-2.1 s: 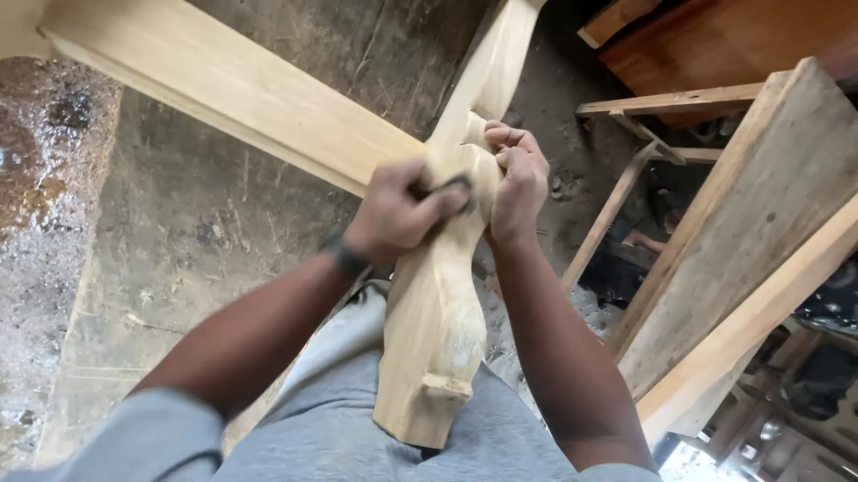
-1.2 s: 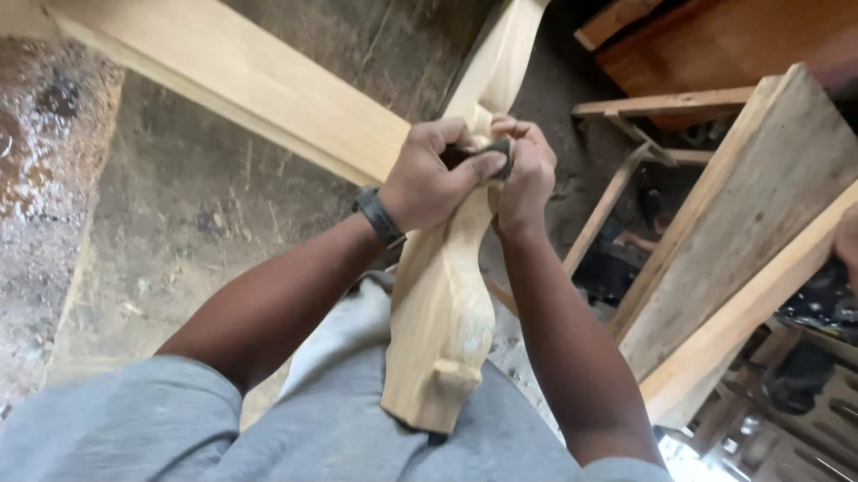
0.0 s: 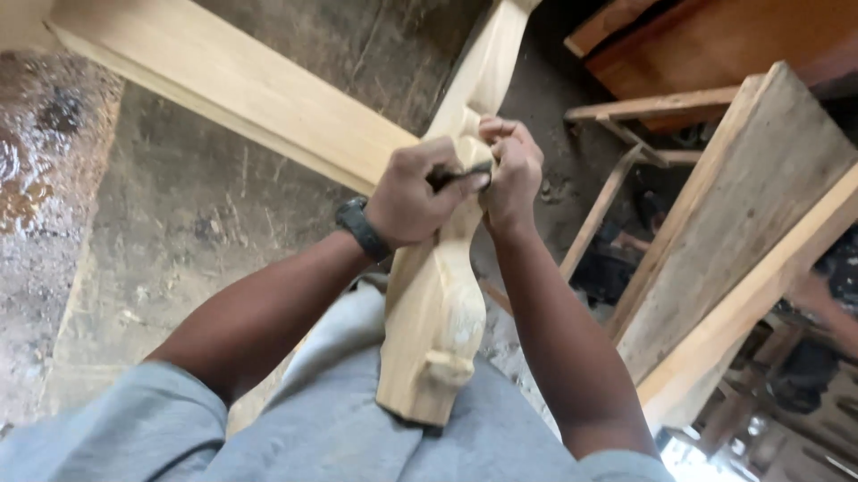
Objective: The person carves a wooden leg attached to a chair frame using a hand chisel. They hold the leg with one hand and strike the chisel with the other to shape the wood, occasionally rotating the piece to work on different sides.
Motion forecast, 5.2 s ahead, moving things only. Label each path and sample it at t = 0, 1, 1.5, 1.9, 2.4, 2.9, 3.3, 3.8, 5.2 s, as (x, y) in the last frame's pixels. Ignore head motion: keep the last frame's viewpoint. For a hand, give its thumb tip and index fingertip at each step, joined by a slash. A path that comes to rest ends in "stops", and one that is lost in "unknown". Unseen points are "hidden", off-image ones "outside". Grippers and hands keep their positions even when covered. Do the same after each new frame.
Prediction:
small dark folded sandpaper: (469, 174) (458, 193) (474, 164) (470, 171) (467, 175) (445, 207) (447, 201) (473, 162) (445, 186)
left hand: (483, 174)/(456, 177) (447, 189)/(444, 189) (475, 161)/(449, 166) (474, 171)/(444, 174) (461, 169)/(444, 177) (448, 208)/(425, 207) (453, 204)/(421, 207) (478, 161)/(448, 169) (431, 178)/(411, 196)
right hand: (501, 149)/(482, 134) (498, 151)/(481, 136) (501, 152)/(483, 137) (501, 152)/(482, 138) (501, 151)/(482, 136) (500, 151)/(482, 136) (500, 152)/(482, 137) (510, 150)/(489, 135) (517, 178)/(505, 161)

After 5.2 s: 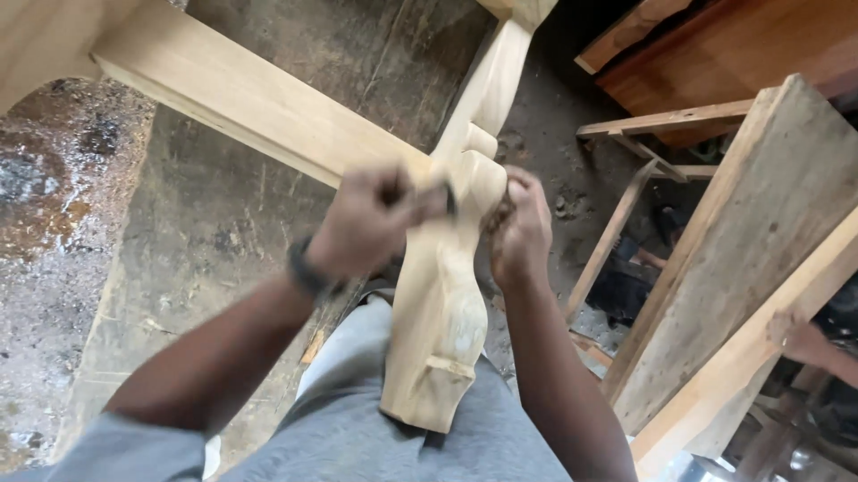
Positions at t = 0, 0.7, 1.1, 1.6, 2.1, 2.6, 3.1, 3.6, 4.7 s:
small dark folded sandpaper: (442, 198) (448, 271) (463, 299) (456, 310) (450, 229) (470, 206) (480, 167) (466, 187) (437, 246)
left hand: (429, 191)/(410, 209) (448, 273)/(416, 283) (467, 302)/(435, 310) (458, 311)/(438, 312) (461, 234)/(439, 230) (473, 213)/(444, 207) (491, 170)/(463, 171) (477, 190)/(445, 196) (447, 258)/(421, 254)
right hand: (516, 189)/(504, 173) (464, 254)/(484, 220) (465, 255)/(480, 219) (469, 258)/(481, 219) (470, 258)/(480, 225) (459, 274)/(464, 235) (464, 271)/(464, 234) (462, 283)/(463, 240) (501, 309)/(508, 272)

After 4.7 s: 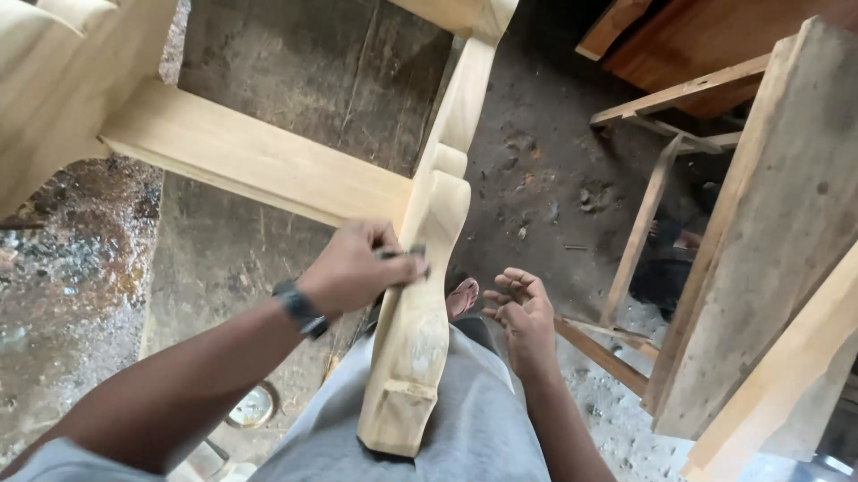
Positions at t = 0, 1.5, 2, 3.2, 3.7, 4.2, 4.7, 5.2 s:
small dark folded sandpaper: (410, 257) hidden (502, 328) (470, 376) (434, 366) (417, 390) (430, 388) (412, 383)
left hand: (421, 267)/(395, 266) (423, 458)/(387, 319) outside/(426, 403) outside/(385, 322) (418, 455)/(385, 328) (421, 453)/(382, 332) (422, 453)/(381, 332) (425, 459)/(386, 331)
right hand: (501, 313)/(506, 273) (457, 363)/(433, 354) (540, 337)/(535, 327) (441, 387)/(464, 386) (406, 369)/(447, 387) (386, 384)/(427, 408) (411, 390)/(431, 401) (389, 386)/(429, 400)

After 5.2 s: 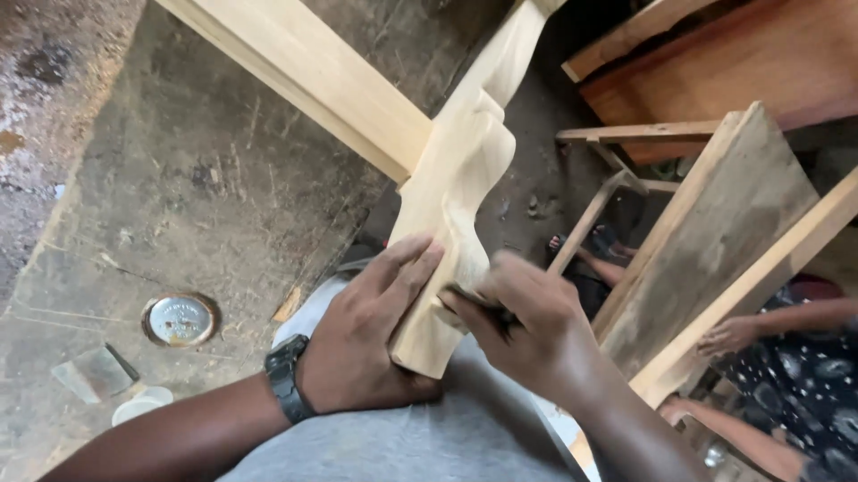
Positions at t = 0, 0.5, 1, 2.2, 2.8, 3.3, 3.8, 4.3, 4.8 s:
small dark folded sandpaper: (473, 300) (493, 282) (484, 285) (511, 304) (491, 291) (481, 284) (498, 274) (505, 228) (525, 294)
left hand: (440, 385)/(439, 248) (449, 387)/(439, 247) (435, 378)/(437, 246) (426, 371)/(440, 251) stops
right hand: (447, 299)/(489, 318) (465, 284)/(490, 296) (454, 285)/(501, 316) (471, 291)/(483, 304) (452, 285)/(507, 317) (444, 281)/(497, 311) (466, 256)/(520, 297) (473, 222)/(514, 253) (476, 282)/(545, 314)

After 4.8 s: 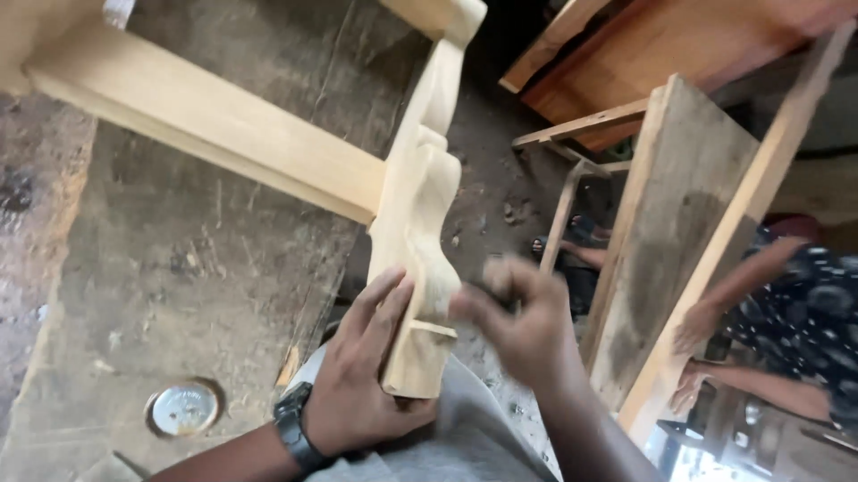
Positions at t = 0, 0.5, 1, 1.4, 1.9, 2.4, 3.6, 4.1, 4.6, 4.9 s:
small dark folded sandpaper: (493, 297) (462, 303) (437, 286) (424, 285) (434, 225) (474, 305) (447, 311) (454, 321) (441, 321) (437, 321)
left hand: (426, 392)/(408, 282) (432, 387)/(411, 280) (430, 388)/(408, 281) (424, 388)/(399, 283) (425, 400)/(397, 279) (426, 411)/(416, 321) (453, 395)/(415, 277) (447, 385)/(420, 278) (447, 382)/(420, 277) (445, 376)/(418, 275)
right hand: (446, 297)/(516, 311) (427, 298)/(486, 319) (402, 294)/(469, 301) (388, 286)/(450, 300) (408, 230)/(449, 240) (469, 306)/(470, 293) (475, 341)/(445, 318) (472, 324)/(452, 318) (446, 319)/(425, 311) (442, 315)/(425, 311)

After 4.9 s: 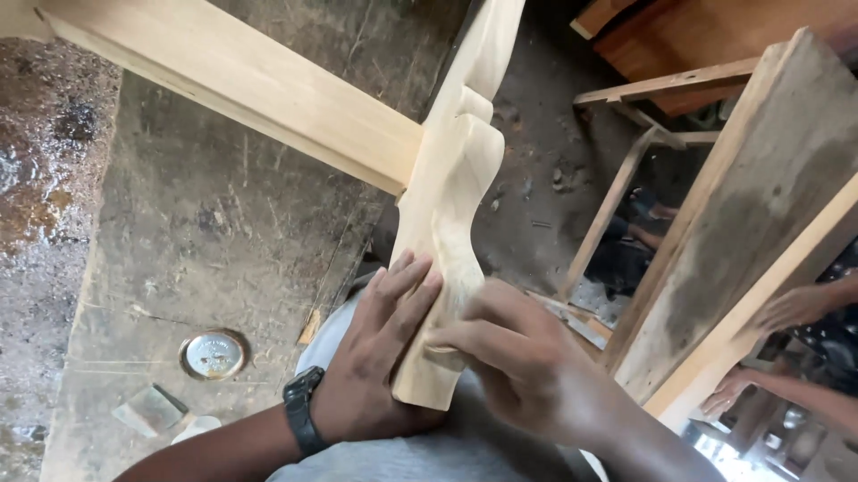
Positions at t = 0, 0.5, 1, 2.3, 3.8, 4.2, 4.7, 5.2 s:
small dark folded sandpaper: (445, 348) (447, 350) (448, 347) hidden (530, 378) (484, 362) (502, 363) (490, 368)
left hand: (453, 390)/(434, 282) (455, 394)/(433, 281) (449, 384)/(437, 282) (466, 405)/(457, 365) (499, 299)/(491, 312) (491, 300)/(506, 319) (491, 306)/(504, 327) (485, 311)/(508, 314)
right hand: (452, 342)/(433, 336) (465, 347)/(436, 341) (467, 344)/(432, 341) (525, 341)/(507, 331) (502, 384)/(526, 384) (460, 357)/(481, 376) (503, 353)/(500, 381) (496, 343)/(497, 368)

